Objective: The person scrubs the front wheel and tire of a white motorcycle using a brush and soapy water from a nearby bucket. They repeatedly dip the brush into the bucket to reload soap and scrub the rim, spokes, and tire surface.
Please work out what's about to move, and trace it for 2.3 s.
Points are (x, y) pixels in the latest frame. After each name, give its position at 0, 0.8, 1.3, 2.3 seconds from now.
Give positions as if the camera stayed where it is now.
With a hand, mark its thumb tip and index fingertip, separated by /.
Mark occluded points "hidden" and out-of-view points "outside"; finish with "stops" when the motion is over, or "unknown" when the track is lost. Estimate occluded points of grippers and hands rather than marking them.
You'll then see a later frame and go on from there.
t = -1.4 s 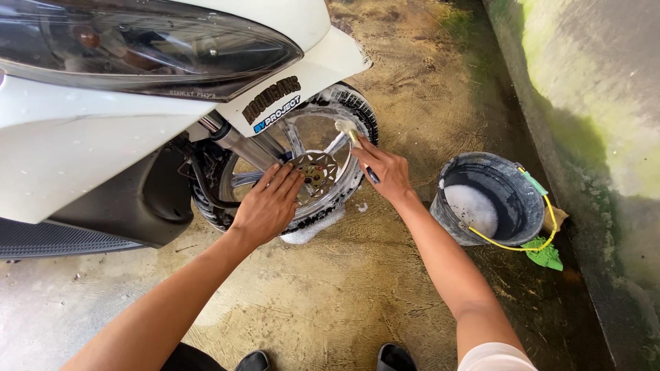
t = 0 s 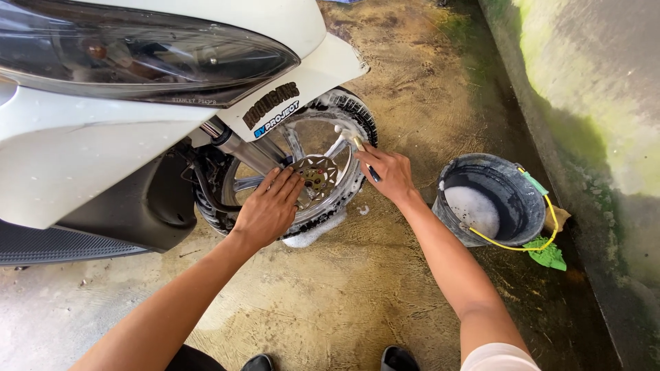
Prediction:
small scrub brush: (362, 154) (366, 159) (365, 174) (353, 186)
right hand: (365, 155)/(357, 153) (370, 166)/(364, 163) (366, 176)/(360, 175) (350, 187)/(344, 183)

